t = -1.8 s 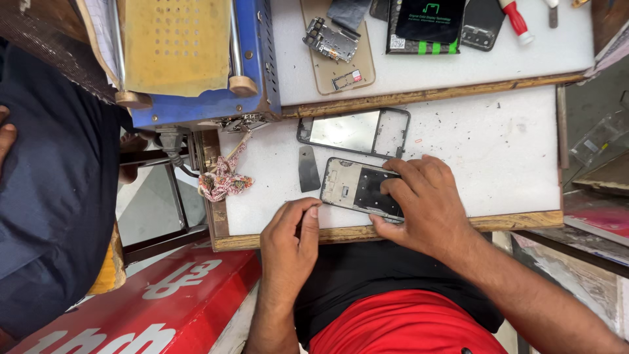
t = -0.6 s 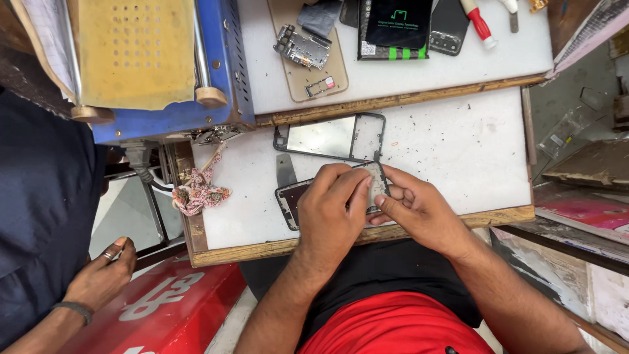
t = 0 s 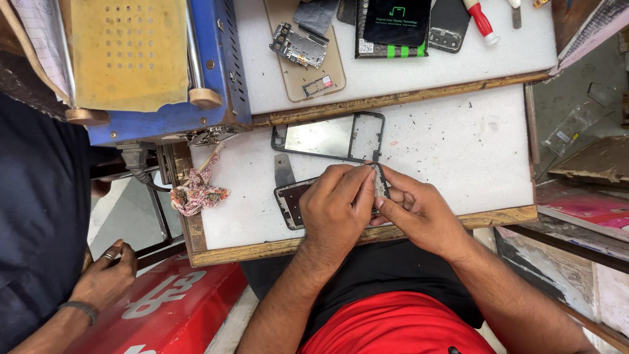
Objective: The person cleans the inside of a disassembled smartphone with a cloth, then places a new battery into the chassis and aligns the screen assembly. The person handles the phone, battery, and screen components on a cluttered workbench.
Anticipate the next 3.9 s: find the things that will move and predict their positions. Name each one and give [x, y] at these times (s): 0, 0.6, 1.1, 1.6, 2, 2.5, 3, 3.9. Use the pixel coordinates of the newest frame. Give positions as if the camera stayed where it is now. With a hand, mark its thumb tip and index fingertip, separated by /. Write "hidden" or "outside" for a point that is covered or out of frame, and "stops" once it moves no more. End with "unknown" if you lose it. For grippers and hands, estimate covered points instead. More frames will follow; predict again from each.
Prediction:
phone chassis with black and silver plate: [329, 197] [327, 197] [330, 196] [331, 200] [337, 207] [326, 209] stops
left hand: [373, 174]/[367, 167] [375, 174]/[370, 167] [378, 181]/[374, 175] [372, 176]/[368, 171] [336, 206]/[331, 197] [374, 209]/[369, 201] [375, 205]/[371, 199] [355, 205]/[353, 202]
right hand: [380, 200]/[372, 164] [379, 202]/[373, 163] [379, 198]/[372, 162] [379, 203]/[371, 166] [373, 226]/[377, 175] [374, 228]/[365, 190] [377, 229]/[368, 189] [371, 229]/[367, 193]

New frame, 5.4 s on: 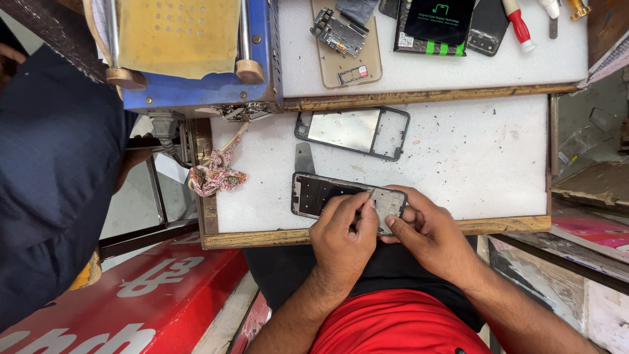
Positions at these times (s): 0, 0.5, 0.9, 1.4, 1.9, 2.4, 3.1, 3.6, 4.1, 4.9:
phone chassis with black and silver plate: [349, 203] [348, 197] [349, 198] [347, 198] [347, 196] [367, 191] [371, 184] [373, 185] [383, 183] [394, 168]
pink patterned cloth: [215, 175] [215, 175] [215, 175] [215, 175] [215, 175] [216, 158] [296, 191] [367, 156] [402, 169] [383, 178]
left hand: [371, 203]/[367, 193] [399, 207]/[396, 202] [399, 203]/[396, 198] [403, 205]/[402, 200] [391, 197]/[390, 193] [240, 134]/[220, 138] [301, 190]/[302, 174] [356, 165]/[373, 154] [385, 174]/[396, 163] [378, 180]/[381, 171]
right hand: [391, 219]/[381, 194] [394, 224]/[391, 189] [393, 226]/[390, 188] [393, 225]/[388, 186] [394, 222]/[387, 189] [407, 201]/[394, 183] [414, 194]/[401, 171] [413, 194]/[402, 176] [418, 190]/[408, 169] [475, 179]/[419, 140]

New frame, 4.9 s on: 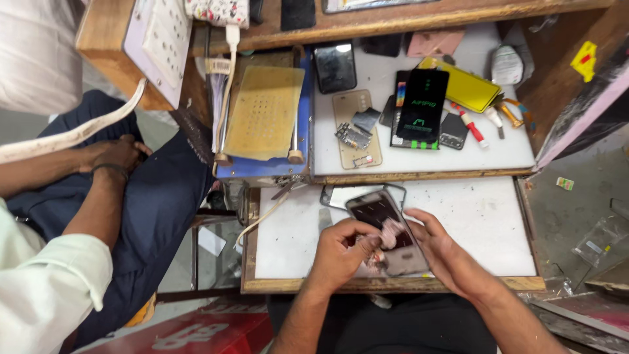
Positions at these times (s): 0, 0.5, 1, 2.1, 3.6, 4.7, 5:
phone chassis with black and silver plate: [388, 231] [407, 226] [410, 227] [419, 204] [426, 214] [430, 212] [422, 226]
pink patterned cloth: [383, 243] [387, 213] [416, 205] [428, 244] [410, 187] [425, 233] [429, 247]
left hand: [377, 241]/[380, 234] [377, 211]/[379, 199] [415, 215]/[421, 207] [434, 245]/[438, 239] [409, 199]/[407, 190] [420, 249]/[427, 245] [436, 249]/[445, 241]
right hand: [443, 234]/[406, 213] [434, 188]/[401, 172] [439, 192]/[402, 180] [446, 171]/[421, 153] [465, 183]/[428, 156] [478, 192]/[439, 158] [453, 191]/[416, 172]

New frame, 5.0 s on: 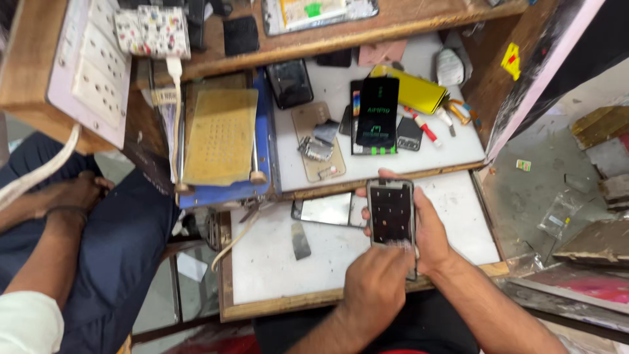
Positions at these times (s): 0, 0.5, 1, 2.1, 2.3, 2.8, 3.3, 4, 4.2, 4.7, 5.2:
phone chassis with black and silver plate: [392, 225] [389, 239] [396, 243] [404, 228] [407, 226] [405, 229] [404, 228] [406, 230] [403, 231] [406, 227] [414, 222]
pink patterned cloth: [398, 247] [394, 255] [359, 204] hidden hidden hidden [266, 233] stops
clear spray bottle: hidden hidden hidden hidden hidden hidden hidden hidden hidden [341, 204] [364, 300]
left hand: [404, 248]/[411, 240] [406, 264]/[413, 259] [361, 220]/[363, 211] [288, 191]/[279, 174] [334, 149]/[326, 126] [313, 76]/[279, 59] [360, 58]/[336, 38] [308, 44]/[293, 41] [289, 31]/[271, 18] [338, 224]/[305, 171] [371, 320]/[363, 267]
right hand: [416, 187]/[380, 173] [406, 201]/[370, 193] [410, 203]/[375, 196] [431, 184]/[393, 177] [435, 185]/[395, 179] [428, 188]/[390, 181] [430, 187]/[392, 181] [429, 189]/[391, 183] [426, 188]/[388, 182] [429, 185]/[392, 178] [448, 182]/[407, 171]

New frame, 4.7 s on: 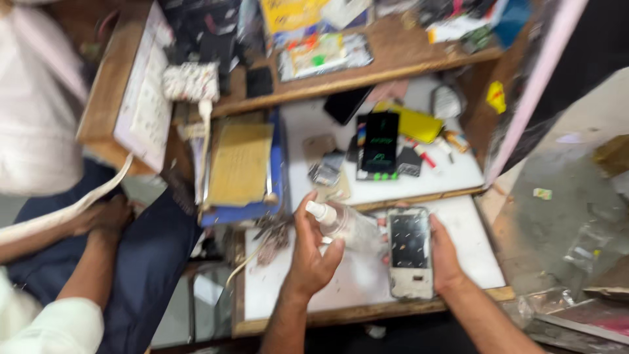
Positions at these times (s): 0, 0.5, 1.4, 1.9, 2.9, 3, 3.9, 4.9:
phone chassis with black and silver plate: [410, 253] [417, 248] [408, 237] [412, 235] [408, 241] [406, 239] [403, 242] [398, 253]
pink patterned cloth: [274, 242] [274, 242] [274, 242] [274, 242] [274, 242] [274, 242] [274, 242] [286, 252]
clear spray bottle: [346, 225] [367, 316] [400, 310] [369, 294] [380, 303] [381, 310] [333, 121] [302, 115]
left hand: [343, 243]/[316, 195] [373, 338]/[365, 285] [410, 315]/[404, 277] [386, 297]/[367, 263] [387, 313]/[382, 275] [390, 319]/[382, 278] [328, 139]/[332, 111] [297, 264]/[294, 267]
right hand: [432, 213]/[398, 206] [448, 211]/[411, 200] [434, 201]/[398, 190] [442, 199]/[406, 186] [434, 203]/[397, 195] [434, 204]/[396, 195] [423, 203]/[388, 196] [414, 205]/[376, 205]

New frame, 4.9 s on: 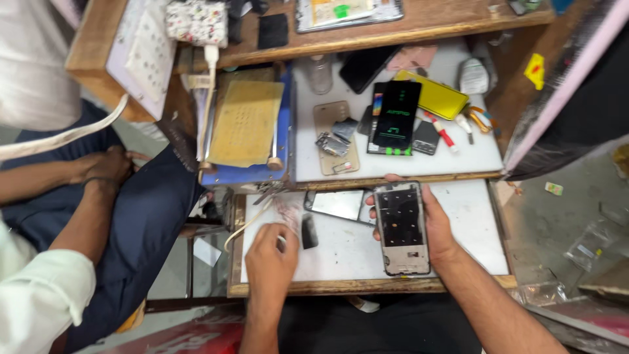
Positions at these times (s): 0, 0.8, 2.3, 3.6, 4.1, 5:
phone chassis with black and silver plate: [402, 228] [401, 215] [408, 210] [397, 225] [394, 223] [429, 220]
pink patterned cloth: [287, 214] [427, 243] hidden [367, 230] [359, 236] [397, 265]
left hand: [296, 229]/[292, 231] [421, 235]/[428, 228] [415, 211]/[415, 210] [371, 246]/[377, 231] [367, 261]/[372, 251] [378, 257]/[386, 247]
right hand: [426, 181]/[386, 177] [424, 178]/[391, 173] [432, 183]/[403, 180] [428, 203]/[396, 191] [417, 217]/[395, 198] [464, 236]/[415, 188]

